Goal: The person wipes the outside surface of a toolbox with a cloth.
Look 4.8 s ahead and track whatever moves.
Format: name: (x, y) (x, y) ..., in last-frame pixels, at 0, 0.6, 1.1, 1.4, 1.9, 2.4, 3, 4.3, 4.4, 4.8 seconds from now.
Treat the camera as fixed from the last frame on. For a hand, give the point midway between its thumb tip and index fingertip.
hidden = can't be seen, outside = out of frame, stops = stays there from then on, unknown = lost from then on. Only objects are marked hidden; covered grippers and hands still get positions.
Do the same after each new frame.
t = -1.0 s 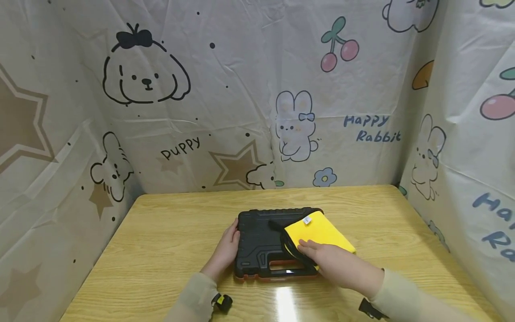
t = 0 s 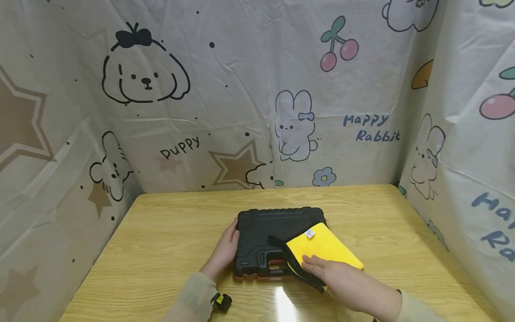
yellow cloth with black trim: (322, 251) (319, 236) (314, 213) (312, 208) (311, 204) (312, 205) (324, 217) (338, 248) (338, 249) (340, 252)
right hand: (308, 271) (306, 250) (303, 224) (302, 216) (306, 209) (307, 211) (312, 227) (324, 261) (325, 262) (325, 265)

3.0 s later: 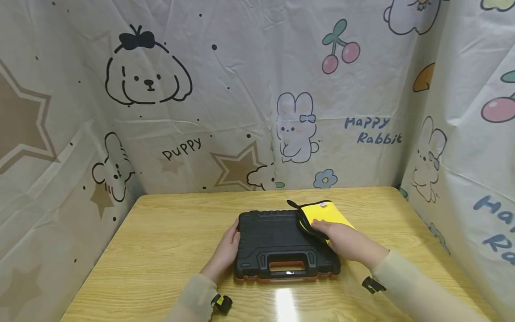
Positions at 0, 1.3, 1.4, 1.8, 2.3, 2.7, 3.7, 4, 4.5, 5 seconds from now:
yellow cloth with black trim: (325, 219) (339, 250) (339, 251) (341, 254) (333, 247) (356, 244) (365, 218) (352, 222) (359, 232) (361, 237)
right hand: (313, 229) (325, 263) (326, 264) (325, 268) (332, 257) (349, 229) (360, 206) (348, 223) (340, 240) (337, 244)

